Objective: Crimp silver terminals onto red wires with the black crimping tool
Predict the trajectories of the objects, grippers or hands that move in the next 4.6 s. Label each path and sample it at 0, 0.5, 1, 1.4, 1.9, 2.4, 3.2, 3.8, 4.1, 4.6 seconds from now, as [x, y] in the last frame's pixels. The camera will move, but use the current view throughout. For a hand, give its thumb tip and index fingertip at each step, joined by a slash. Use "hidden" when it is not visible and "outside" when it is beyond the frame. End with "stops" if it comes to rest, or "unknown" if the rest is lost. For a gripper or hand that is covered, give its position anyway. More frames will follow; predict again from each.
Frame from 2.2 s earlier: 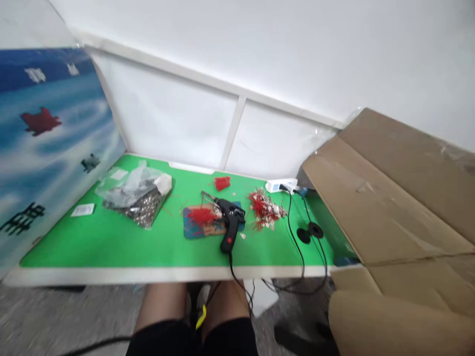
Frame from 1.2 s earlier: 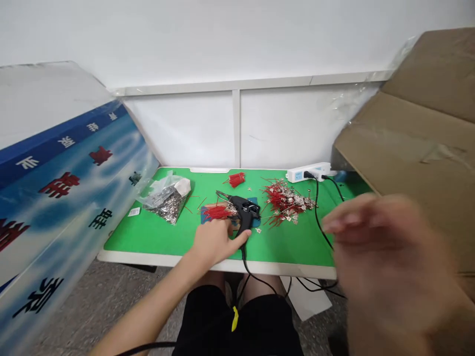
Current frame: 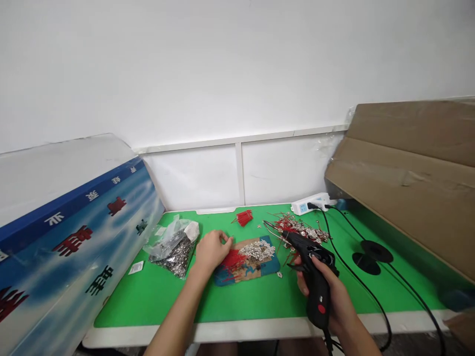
small silver terminal: hidden hidden hidden hidden hidden [248, 248] [253, 266] stops
left hand: [230, 239]/[226, 245] [229, 236]/[227, 242] [234, 248]/[235, 243] [252, 250]/[257, 239] [252, 251]/[255, 253] [247, 245]/[248, 248] [249, 264]/[247, 266] [234, 277]/[235, 279] [232, 278]/[234, 280] [229, 263]/[226, 264]

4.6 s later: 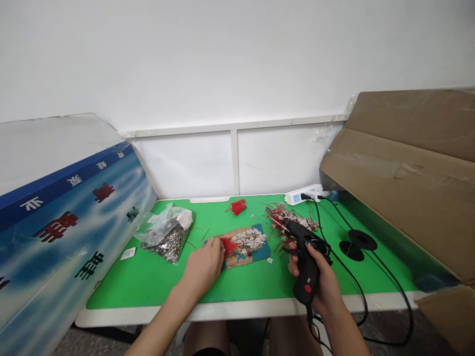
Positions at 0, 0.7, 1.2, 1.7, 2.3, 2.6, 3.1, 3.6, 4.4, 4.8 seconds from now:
black pistol-grip tool: [307, 251] [301, 251] [300, 251] [300, 251] [300, 253] [302, 259] [299, 265] stops
left hand: [222, 250]/[219, 251] [233, 253]/[233, 258] [235, 259]/[236, 261] [234, 253]/[235, 255] [235, 256]/[235, 260] [236, 260]/[237, 263] [235, 257]/[235, 259] [233, 254]/[234, 257] [233, 258]/[234, 261] [232, 259]/[233, 262]
right hand: [307, 244]/[293, 248] [303, 244]/[289, 247] [301, 244]/[287, 247] [300, 245]/[287, 248] [298, 250]/[284, 246] [292, 254]/[279, 257] [287, 261]/[277, 263] [286, 261]/[279, 269] stops

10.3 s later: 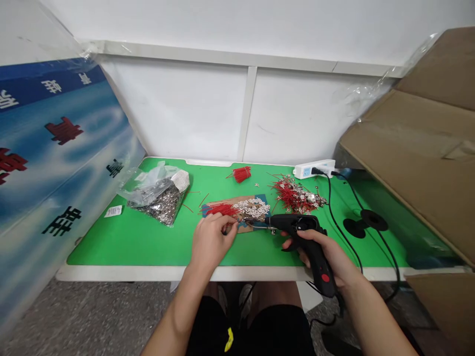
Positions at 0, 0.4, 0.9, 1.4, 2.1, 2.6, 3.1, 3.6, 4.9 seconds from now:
black pistol-grip tool: [307, 235] [307, 236] [314, 236] [325, 235] [339, 231] [333, 231] [345, 230] stops
short red wire: [236, 222] [237, 222] [237, 222] [236, 221] [236, 221] [236, 222] [247, 220] [267, 193] hidden
small silver terminal: [245, 223] [245, 223] [245, 223] [247, 224] [246, 223] [246, 224] [257, 222] [276, 190] hidden
left hand: [235, 224]/[235, 226] [235, 224]/[236, 225] [236, 224]/[237, 224] [235, 224]/[236, 225] [236, 223]/[238, 223] [236, 223]/[238, 223] [247, 222]/[247, 224] [272, 196]/[272, 190] [250, 218]/[247, 224]
right hand: [296, 231]/[283, 235] [296, 231]/[284, 235] [308, 231]/[290, 232] [322, 231]/[301, 229] [335, 225]/[314, 221] [332, 225]/[313, 221] [348, 225]/[331, 220] [350, 224]/[330, 218] [347, 224]/[325, 216]

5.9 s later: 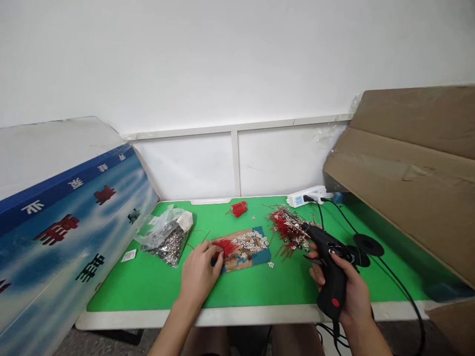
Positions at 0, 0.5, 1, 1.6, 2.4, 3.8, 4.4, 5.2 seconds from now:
black pistol-grip tool: [331, 260] [325, 261] [301, 267] [300, 270] [300, 271] [300, 267] stops
short red wire: hidden [218, 255] [231, 260] stops
left hand: [220, 253]/[221, 253] [216, 251]/[218, 256] [229, 259]/[228, 262] [226, 260]/[223, 264] [227, 260]/[224, 264] [230, 261]/[228, 265] stops
right hand: [329, 253]/[314, 247] [322, 254]/[308, 250] [290, 264]/[285, 274] [289, 266]/[284, 279] [286, 268]/[282, 276] [287, 262]/[283, 270] [287, 263]/[285, 277] [288, 261]/[279, 266]

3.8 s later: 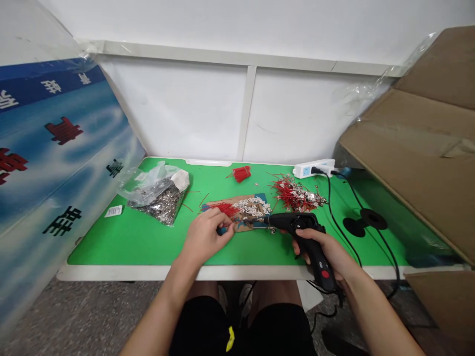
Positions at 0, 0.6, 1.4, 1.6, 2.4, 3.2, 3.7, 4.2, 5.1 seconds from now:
black pistol-grip tool: [306, 234] [306, 234] [306, 233] [313, 232] [326, 233] [333, 231] stops
short red wire: [234, 223] [234, 223] [234, 223] [234, 225] [234, 224] [251, 226] [267, 211] hidden hidden
small silver terminal: [244, 223] [244, 223] [244, 223] [244, 223] [245, 222] [255, 223] [270, 209] hidden hidden
small silver terminal: [272, 230] [272, 230] [272, 230] [272, 230] [272, 230] [272, 230] [272, 230] [274, 230] [247, 220]
left hand: [232, 224]/[229, 227] [232, 223]/[229, 227] [232, 224]/[230, 228] [232, 224]/[230, 228] [232, 225]/[230, 228] [254, 229]/[255, 232] [264, 214]/[259, 220] [272, 232]/[275, 224] [248, 221]/[246, 220]
right hand: [295, 229]/[285, 236] [294, 229]/[287, 242] [296, 228]/[283, 232] [305, 225]/[289, 227] [322, 223]/[303, 220] [335, 223]/[314, 216] [340, 222]/[321, 216] [339, 221]/[320, 215] [338, 222]/[316, 215]

